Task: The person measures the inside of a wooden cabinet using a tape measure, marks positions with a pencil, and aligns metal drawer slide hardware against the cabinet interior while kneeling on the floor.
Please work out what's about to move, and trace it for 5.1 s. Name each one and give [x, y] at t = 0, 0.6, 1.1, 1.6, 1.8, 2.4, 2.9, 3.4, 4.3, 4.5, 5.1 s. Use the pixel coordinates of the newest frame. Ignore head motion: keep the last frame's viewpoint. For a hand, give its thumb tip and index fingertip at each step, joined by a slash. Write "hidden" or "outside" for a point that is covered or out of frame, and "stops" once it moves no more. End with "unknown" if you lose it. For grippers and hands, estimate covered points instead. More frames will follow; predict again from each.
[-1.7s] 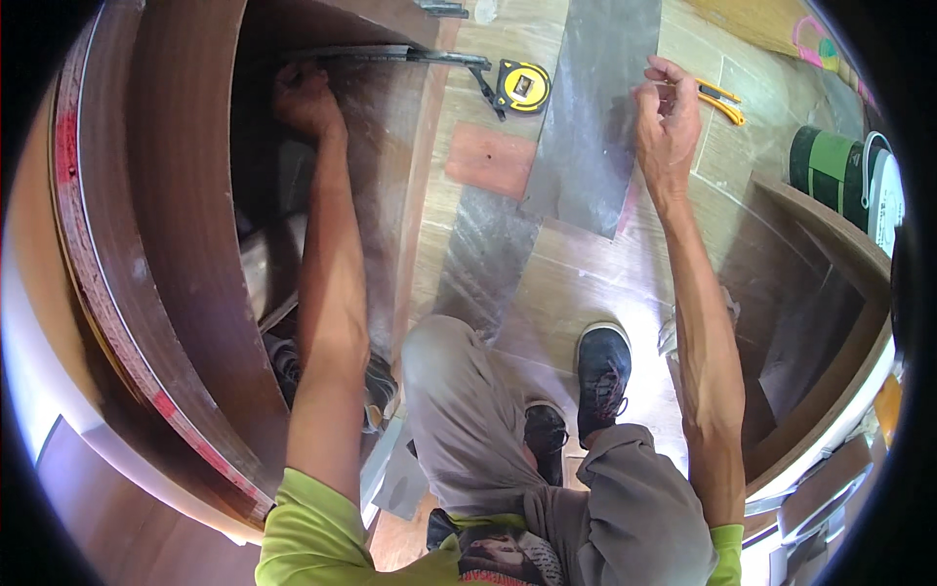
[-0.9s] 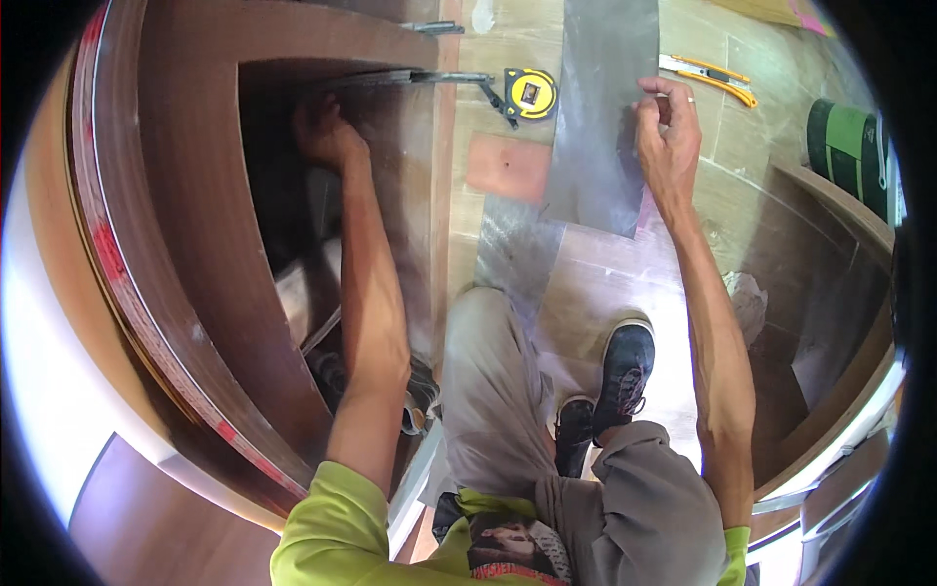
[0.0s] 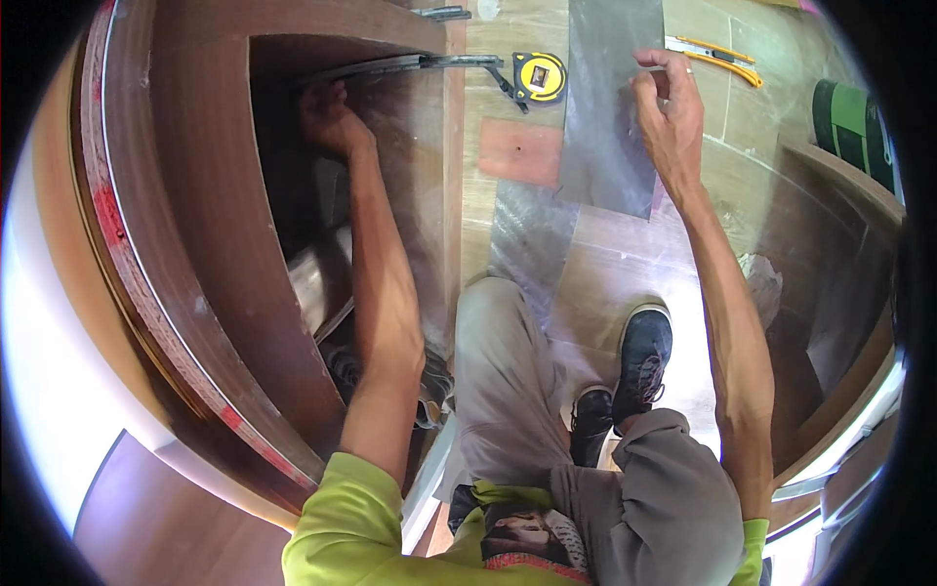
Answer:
left hand: [333, 89]/[318, 85] [328, 87]/[318, 82] [324, 82]/[318, 77] [305, 82]/[312, 77] [298, 86]/[304, 78] [309, 82]/[314, 77] [308, 76]/[314, 74] [310, 87]/[311, 84] [329, 87]/[320, 76] [328, 98]/[316, 82] [329, 105]/[316, 81]
right hand: [648, 78]/[642, 58] [659, 87]/[658, 66] [664, 91]/[663, 66] [681, 105]/[679, 84] [679, 102]/[675, 83] [672, 105]/[667, 87] [671, 103]/[666, 92] [656, 115]/[648, 98] [593, 119]/[591, 75] [494, 110]/[506, 46] [437, 126]/[473, 47]

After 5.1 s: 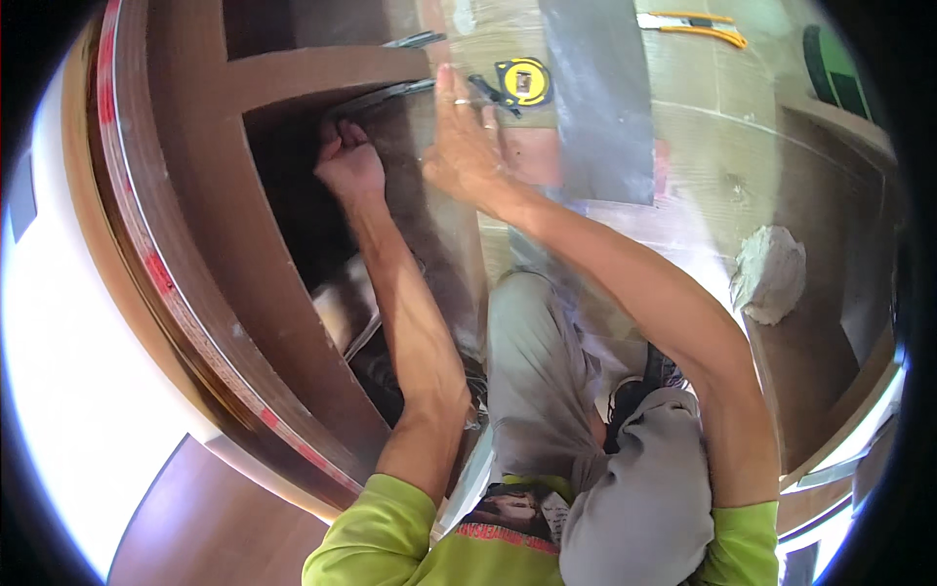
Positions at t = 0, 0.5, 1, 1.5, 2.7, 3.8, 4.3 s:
left hand: [338, 141]/[323, 119] [362, 142]/[345, 127] [399, 129]/[386, 114] [395, 132]/[385, 115] [392, 138]/[374, 130] [394, 137]/[379, 125] [395, 138]/[383, 123]
right hand: [434, 148]/[451, 69] [480, 104]/[469, 55] [492, 108]/[483, 72] [685, 74]/[684, 48] [715, 72]/[720, 60] stops

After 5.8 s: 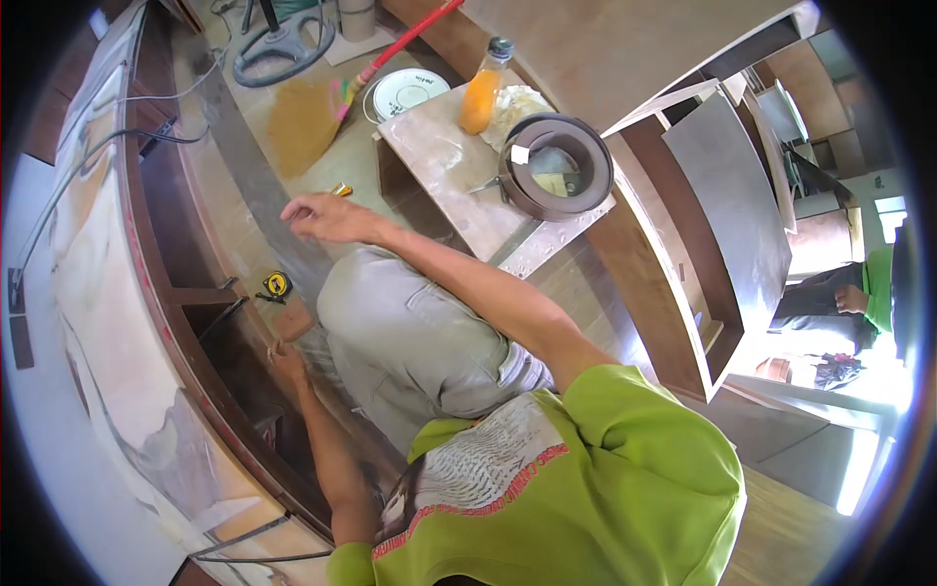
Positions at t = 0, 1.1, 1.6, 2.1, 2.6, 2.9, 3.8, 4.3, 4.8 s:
long gray laminate strip: [255, 179] [255, 179] [255, 179] [255, 179] [255, 179] [255, 179] [287, 212] [300, 232] [281, 196]
flat metal blade with tape-wrapped grip: [550, 183] [550, 183] [597, 194] [642, 206] [683, 220] [733, 276] [579, 239] [359, 251] [337, 257]
left hand: [291, 338]/[282, 335] [334, 278]/[330, 268] [580, 225]/[580, 173] [569, 200]/[573, 187] [567, 212]/[567, 192] [548, 208]/[548, 191] [381, 359]/[378, 367] [409, 377]/[407, 388] [397, 386]/[398, 392]
right hand: [310, 228]/[300, 217] [613, 183]/[605, 177] [608, 192]/[603, 176] [624, 182]/[632, 176] [721, 213]/[730, 211] [780, 237]/[786, 226] [635, 135]/[651, 103] [344, 153]/[334, 79] [303, 206]/[283, 154]

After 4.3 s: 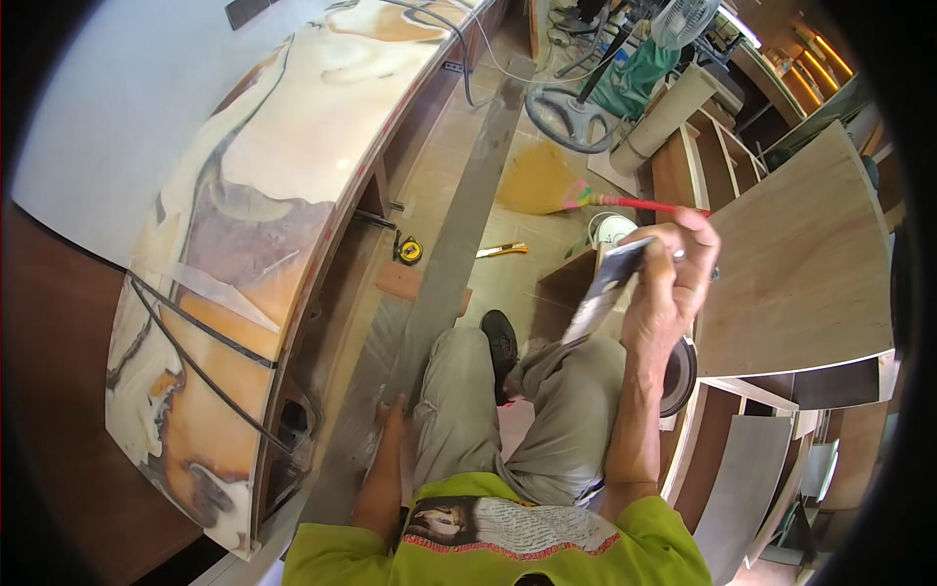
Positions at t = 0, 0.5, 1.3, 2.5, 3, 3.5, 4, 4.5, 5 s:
long gray laminate strip: [461, 234] [480, 201] [483, 210] [473, 214] [477, 211] [463, 203] [484, 209] [489, 199] [482, 213]
flat metal blade with tape-wrapped grip: [603, 290] [563, 280] [455, 298] [402, 339] [404, 350] [415, 352] [417, 334] [439, 311] [433, 303]
left hand: [408, 399]/[394, 404] [395, 394]/[387, 399] [440, 320]/[430, 314] [413, 340]/[412, 340] [409, 351]/[409, 352] [418, 354]/[419, 354] [420, 338]/[421, 337] [444, 311]/[445, 310] [438, 299]/[438, 297]
right hand: [653, 246]/[682, 217] [595, 239]/[616, 208] [438, 256]/[439, 244] [453, 311]/[457, 317] [456, 322]/[461, 323] [452, 299]/[458, 296] [475, 293]/[481, 292] [479, 308]/[486, 304] [487, 284]/[500, 280]

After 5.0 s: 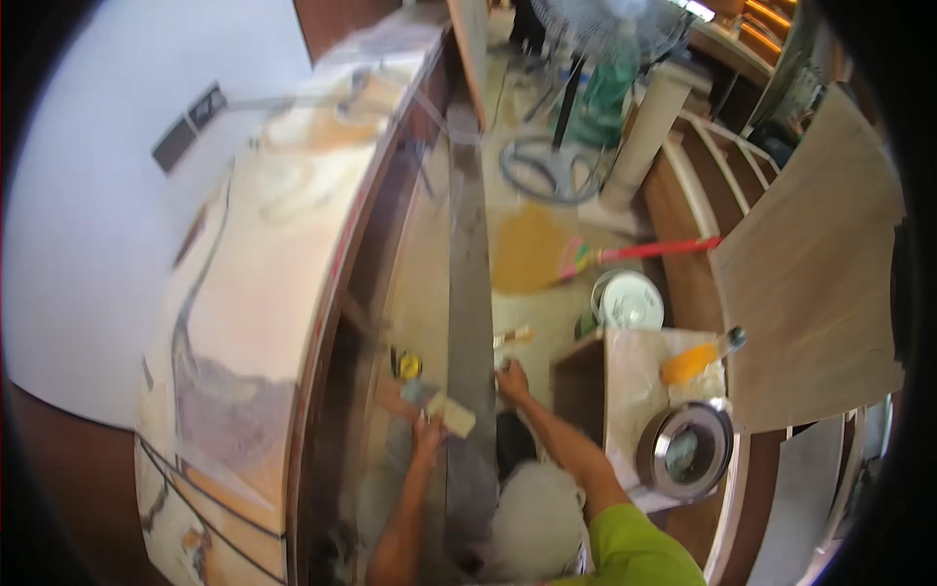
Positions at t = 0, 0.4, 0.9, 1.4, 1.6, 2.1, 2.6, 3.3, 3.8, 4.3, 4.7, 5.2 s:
long gray laminate strip: [470, 300] [466, 338] [474, 318] stops
flat metal blade with tape-wrapped grip: [438, 407] [433, 378] [417, 349] [414, 343] [412, 344] [410, 344] [410, 344] [409, 344] [408, 343] [408, 344] [408, 345] [389, 338]
left hand: [440, 407]/[441, 402] [434, 380]/[436, 377] [416, 350]/[417, 348] [415, 347]/[413, 344] [413, 347]/[413, 345] [412, 347]/[411, 346] [411, 348]/[410, 348] [410, 348]/[409, 348] [410, 347]/[409, 348] [409, 347]/[407, 346] [410, 346]/[407, 345] [389, 341]/[392, 341]
right hand: [493, 370]/[506, 361] [474, 369]/[474, 366] [441, 350]/[438, 349] [437, 344]/[434, 343] [435, 343]/[433, 342] [434, 342]/[431, 342] [433, 344]/[429, 343] [431, 344]/[428, 343] [431, 344]/[427, 344] [429, 344]/[426, 344] [429, 345]/[426, 345] [435, 316]/[447, 307]

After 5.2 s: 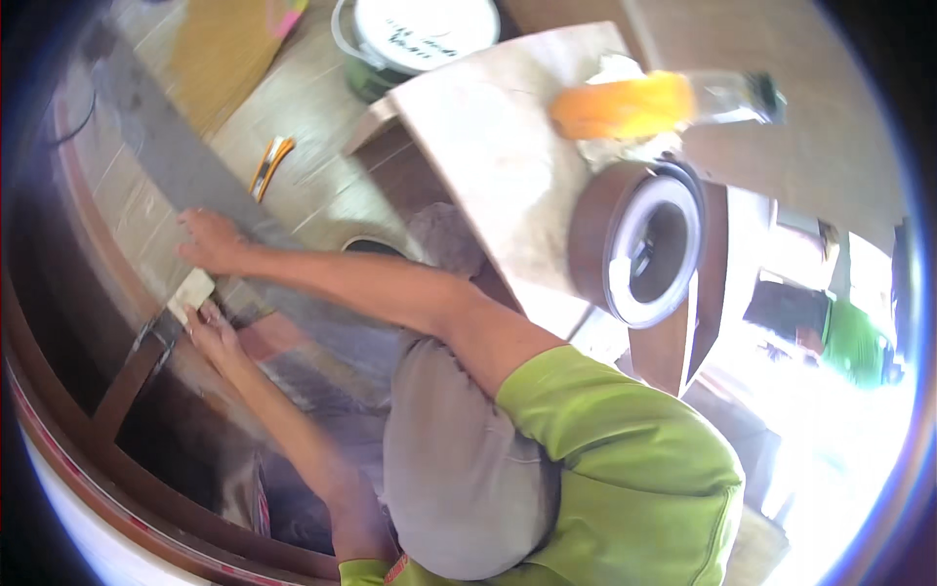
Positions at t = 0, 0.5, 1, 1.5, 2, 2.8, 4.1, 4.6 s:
flat metal blade with tape-wrapped grip: [182, 303] [200, 288] [225, 360] [240, 370] [250, 357] [213, 345] [236, 327] [231, 317]
metal file with wooden handle: hidden [590, 340] [590, 340] [595, 240] [775, 361] [419, 526] [194, 249] [207, 241]
left hand: [185, 308]/[187, 300] [229, 273]/[235, 282] [242, 349]/[249, 354] [245, 369]/[243, 365] [254, 360]/[252, 352] [216, 342]/[213, 339] [208, 347]/[241, 293] [221, 329]/[223, 303]
right hand: [182, 252]/[185, 223] [231, 364]/[211, 323] [683, 238]/[674, 225] [633, 153]/[628, 154] [802, 231]/[800, 222] unknown

